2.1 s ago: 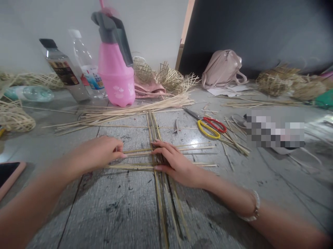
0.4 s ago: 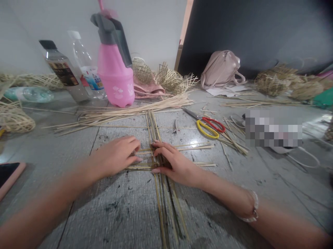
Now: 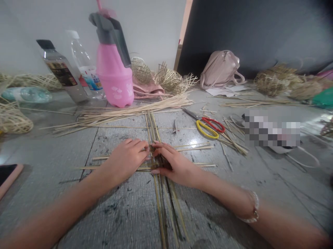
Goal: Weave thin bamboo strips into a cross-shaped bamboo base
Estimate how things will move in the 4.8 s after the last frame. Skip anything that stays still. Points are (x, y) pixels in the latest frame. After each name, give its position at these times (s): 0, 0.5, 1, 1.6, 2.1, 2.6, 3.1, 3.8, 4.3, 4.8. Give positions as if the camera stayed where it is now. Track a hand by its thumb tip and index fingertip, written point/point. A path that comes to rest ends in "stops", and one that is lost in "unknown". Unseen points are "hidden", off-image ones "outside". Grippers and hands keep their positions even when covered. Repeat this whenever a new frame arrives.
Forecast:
left hand: (145, 155)/(145, 156) (145, 154)/(145, 157) (111, 152)/(109, 156) (102, 151)/(105, 156) (90, 149)/(91, 152) (106, 144)/(100, 150) (127, 153)/(117, 156) (122, 152)/(112, 156) (118, 139)/(115, 146) (140, 172)/(122, 161)
right hand: (153, 172)/(152, 159) (152, 173)/(151, 158) (152, 172)/(146, 159) stops

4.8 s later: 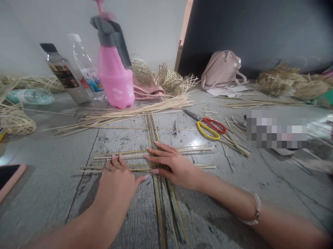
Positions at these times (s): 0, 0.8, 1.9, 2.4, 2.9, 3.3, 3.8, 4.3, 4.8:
left hand: (140, 173)/(122, 162) (159, 177)/(154, 149) (161, 182)/(156, 144) (148, 158)/(157, 151) (145, 158)/(157, 151) (145, 157)/(157, 151) (146, 156)/(158, 152) (151, 162)/(158, 153) (153, 164)/(156, 153)
right hand: (153, 172)/(144, 158) (165, 151)/(159, 148) (158, 160)/(163, 148) (164, 155)/(162, 145) (166, 154)/(157, 150) (164, 156)/(157, 151) (165, 155)/(155, 152) (164, 161)/(156, 152) (163, 161)/(156, 153)

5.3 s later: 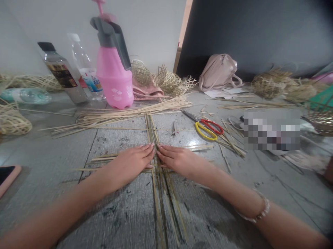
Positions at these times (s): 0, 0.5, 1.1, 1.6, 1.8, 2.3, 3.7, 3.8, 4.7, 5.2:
left hand: (152, 163)/(156, 153) (153, 163)/(155, 154) (151, 165)/(156, 155) (143, 160)/(155, 156) (141, 161)/(155, 156) (141, 161)/(154, 155) (145, 161)/(156, 155) (157, 165)/(160, 150) (171, 176)/(163, 146) (172, 176)/(164, 146)
right hand: (160, 165)/(157, 154) (161, 161)/(157, 154) (156, 162)/(157, 152) (159, 160)/(156, 154) (162, 159)/(158, 153) (168, 158)/(168, 157) (178, 157)/(174, 157) (179, 157)/(174, 157) (172, 158)/(174, 152) (178, 159)/(179, 156)

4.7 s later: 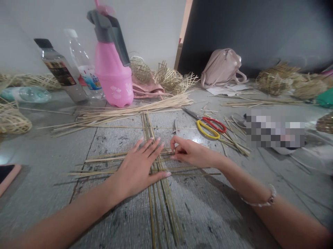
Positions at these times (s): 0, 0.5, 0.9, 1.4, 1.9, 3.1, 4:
left hand: (171, 176)/(163, 145) (172, 176)/(164, 145) (140, 162)/(148, 149) (142, 159)/(149, 151) (141, 159)/(151, 153) (155, 171)/(155, 154) (144, 168)/(150, 155)
right hand: (172, 157)/(175, 151) (179, 159)/(179, 155) (159, 163)/(151, 149) (161, 161)/(151, 149) (162, 163)/(150, 150) (185, 133)/(184, 141) (179, 167)/(173, 166)

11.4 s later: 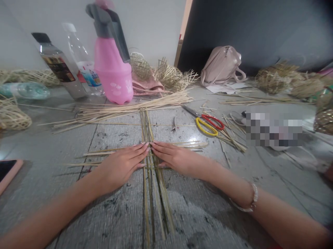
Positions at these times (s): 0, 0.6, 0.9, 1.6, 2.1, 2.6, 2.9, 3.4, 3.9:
right hand: (157, 167)/(151, 151) (157, 162)/(151, 153) (157, 160)/(152, 154) (158, 161)/(151, 154) (159, 160)/(152, 154) (161, 157)/(151, 153) (162, 157)/(150, 150) (161, 157)/(150, 150) (165, 169)/(151, 151)

